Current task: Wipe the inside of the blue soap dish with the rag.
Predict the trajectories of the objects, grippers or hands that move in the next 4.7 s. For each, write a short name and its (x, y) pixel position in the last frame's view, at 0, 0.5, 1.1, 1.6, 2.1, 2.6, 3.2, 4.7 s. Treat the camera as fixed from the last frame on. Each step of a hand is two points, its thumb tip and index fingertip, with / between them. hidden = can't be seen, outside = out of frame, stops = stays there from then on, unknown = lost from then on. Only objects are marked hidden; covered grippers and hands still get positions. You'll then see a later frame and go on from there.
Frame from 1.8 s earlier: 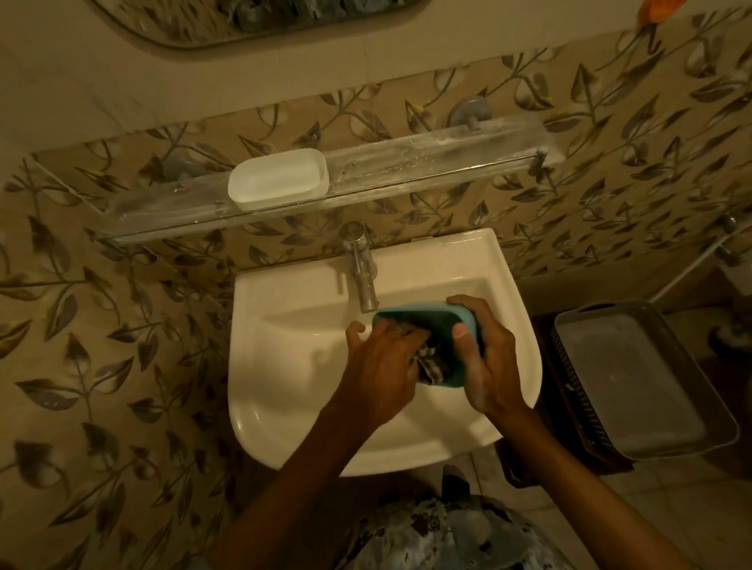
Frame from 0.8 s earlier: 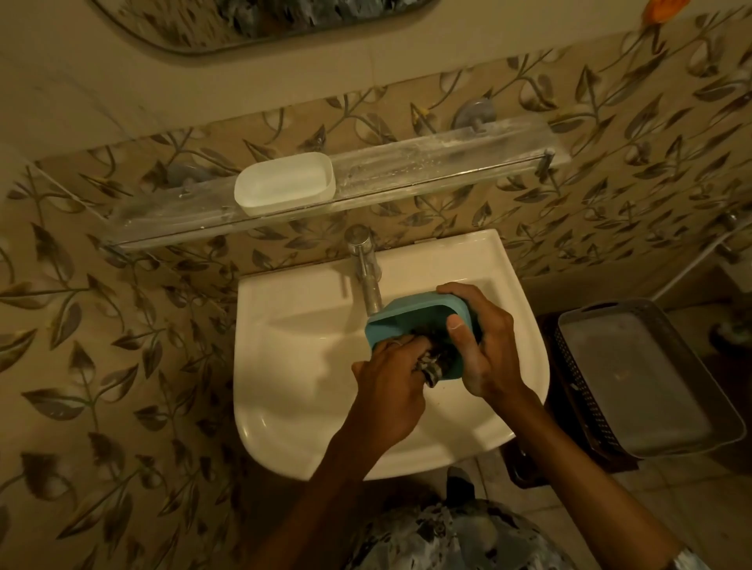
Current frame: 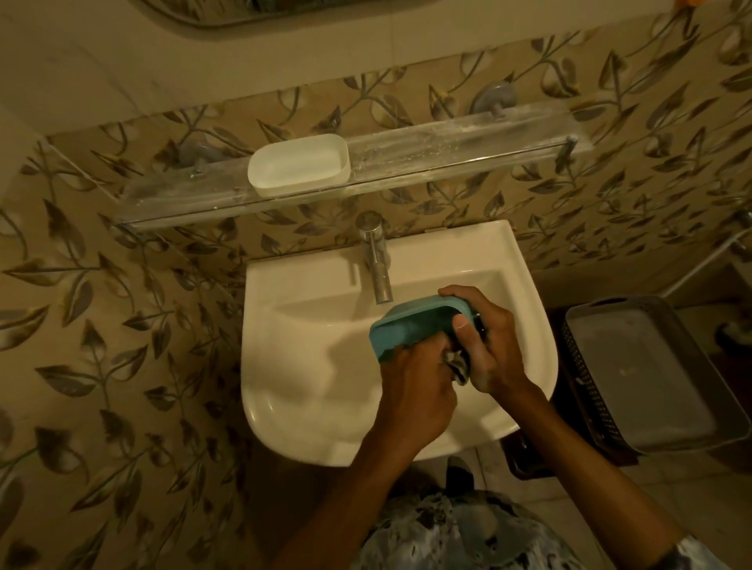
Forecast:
blue plastic soap dish: (423, 329) (420, 305) (412, 284) (417, 268) (442, 275) (445, 251) (454, 246) (434, 255)
checked cloth rag: (455, 364) (417, 322) (421, 307) (426, 303) (430, 299) (456, 294) (462, 287) (416, 305)
left hand: (444, 363)/(459, 343) (418, 342)/(428, 311) (425, 320)/(430, 292) (406, 328)/(436, 293) (423, 336)/(446, 292) (462, 305)/(485, 276) (465, 286)/(496, 266) (456, 314)/(445, 283)
right hand: (458, 307)/(440, 292) (461, 276)/(440, 260) (453, 257)/(432, 239) (462, 266)/(454, 249) (478, 254)/(424, 255) (483, 236)/(432, 234) (491, 232)/(444, 229) (457, 244)/(441, 234)

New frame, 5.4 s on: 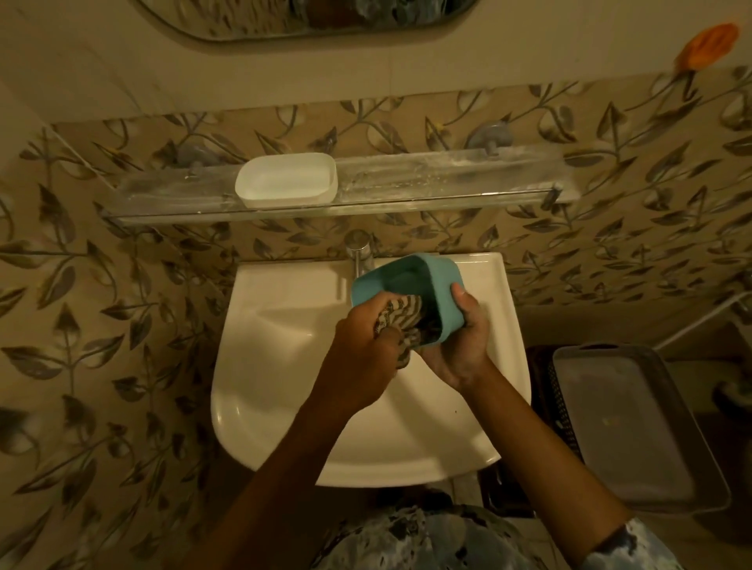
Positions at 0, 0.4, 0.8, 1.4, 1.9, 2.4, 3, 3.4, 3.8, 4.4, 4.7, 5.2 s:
blue plastic soap dish: (411, 296) (411, 297) (403, 308) (386, 339) (383, 355) (395, 339) (401, 345) (408, 351) (422, 348) (422, 347) (416, 348) (399, 370)
checked cloth rag: (401, 322) (395, 324) (409, 341) (372, 379) (348, 357) (385, 371) (392, 355) (401, 354) (406, 354) (411, 342) (404, 345) (373, 382)
left hand: (395, 321)/(414, 296) (375, 344)/(396, 315) (415, 339)/(435, 319) (384, 376)/(404, 354) (350, 345)/(377, 330) (393, 378)/(407, 344) (413, 371)/(426, 334) (393, 377)/(411, 350) (434, 377)/(445, 336) (410, 362)/(420, 326) (419, 368)/(428, 339) (389, 391)/(400, 350)
right hand: (448, 282)/(402, 270) (450, 282)/(412, 265) (434, 297)/(399, 281) (403, 326)/(386, 298) (386, 341)/(373, 315) (424, 329)/(390, 308) (428, 338)/(393, 317) (439, 344)/(406, 318) (449, 340)/(423, 309) (456, 348)/(425, 317) (440, 345)/(414, 315) (422, 356)/(394, 321)

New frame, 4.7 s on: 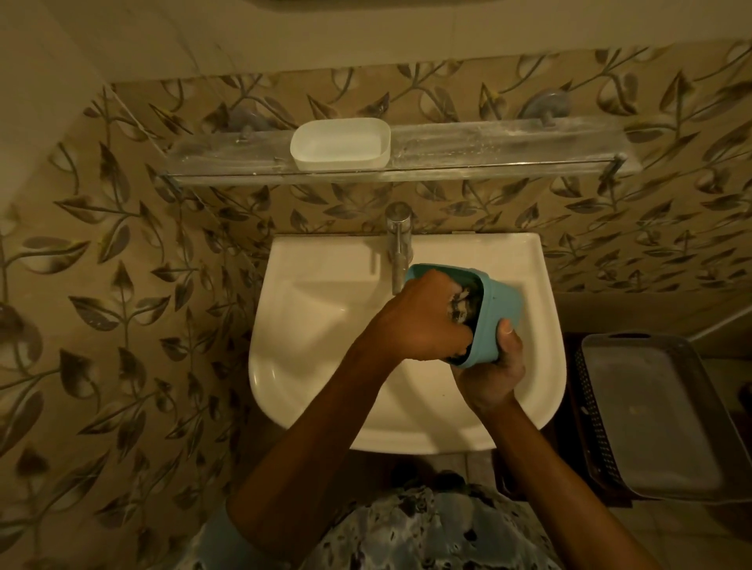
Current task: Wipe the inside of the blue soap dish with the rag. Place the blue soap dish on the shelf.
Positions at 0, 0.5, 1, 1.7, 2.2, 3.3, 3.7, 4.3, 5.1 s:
blue plastic soap dish: (470, 313) (452, 334) (473, 327) (482, 349) (452, 304) (458, 112) (459, 105) (446, 119) (441, 121)
checked cloth rag: (463, 307) (435, 339) (324, 311) (355, 238) stops
left hand: (471, 333)/(479, 306) (441, 353)/(456, 313) (323, 316)/(337, 307) (359, 270)/(354, 239) (406, 317)/(397, 276) (412, 146)/(390, 81) (419, 127)/(422, 81) (409, 143)/(407, 103) (356, 156)/(396, 92)
right hand: (499, 308)/(467, 281) (479, 319)/(445, 288) (517, 319)/(475, 298) (532, 338)/(487, 317) (504, 301)/(458, 283) (495, 145)/(511, 96) (494, 124)/(508, 83) (481, 137)/(493, 99) (475, 155)/(485, 112)

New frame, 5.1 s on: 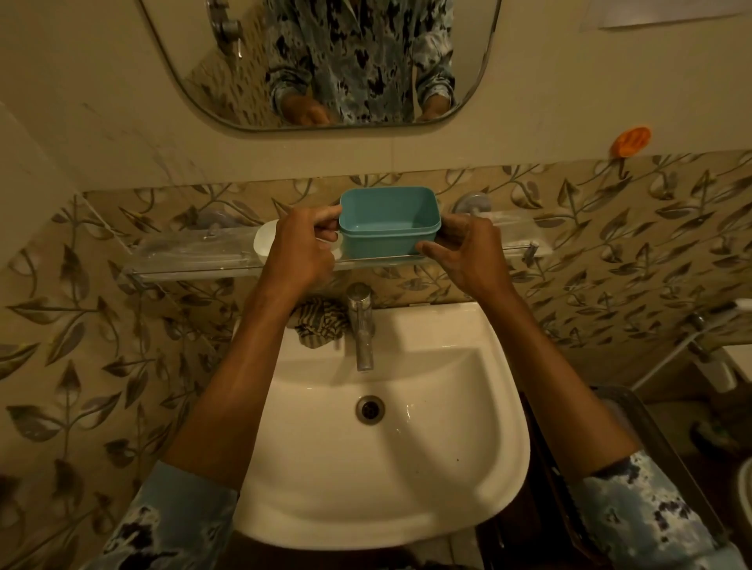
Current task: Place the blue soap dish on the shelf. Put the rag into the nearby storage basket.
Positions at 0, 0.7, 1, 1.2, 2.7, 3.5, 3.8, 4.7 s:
checked cloth rag: (317, 321) (318, 317) (322, 319) (321, 328) (422, 362) (467, 380) (491, 374) (653, 416)
left hand: (317, 251)/(350, 199) (318, 347)/(309, 320) (325, 337)/(300, 315) (330, 341)/(301, 332) (408, 333)/(421, 323) (450, 312)/(430, 337) (486, 313)/(475, 332) (630, 400)/(628, 404)
right hand: (420, 246)/(424, 213) (427, 365)/(423, 365) (417, 395)/(414, 397) (414, 402)/(413, 403) (411, 401)/(427, 367) (484, 346)/(482, 343) (523, 369)/(529, 368) (684, 407)/(682, 409)

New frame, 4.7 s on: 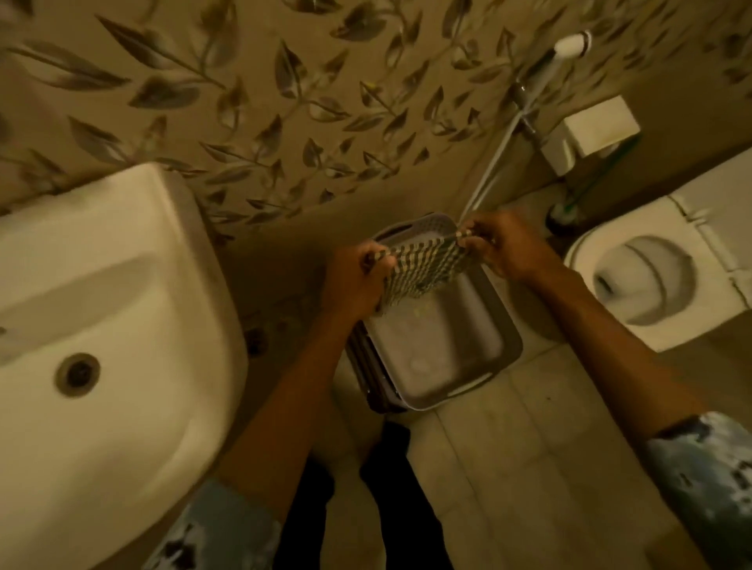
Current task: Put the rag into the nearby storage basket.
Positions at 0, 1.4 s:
checked cloth rag: (421, 268) (424, 312)
left hand: (388, 257)/(390, 262) (421, 367)/(414, 359)
right hand: (464, 239)/(462, 243) (474, 352)/(470, 344)

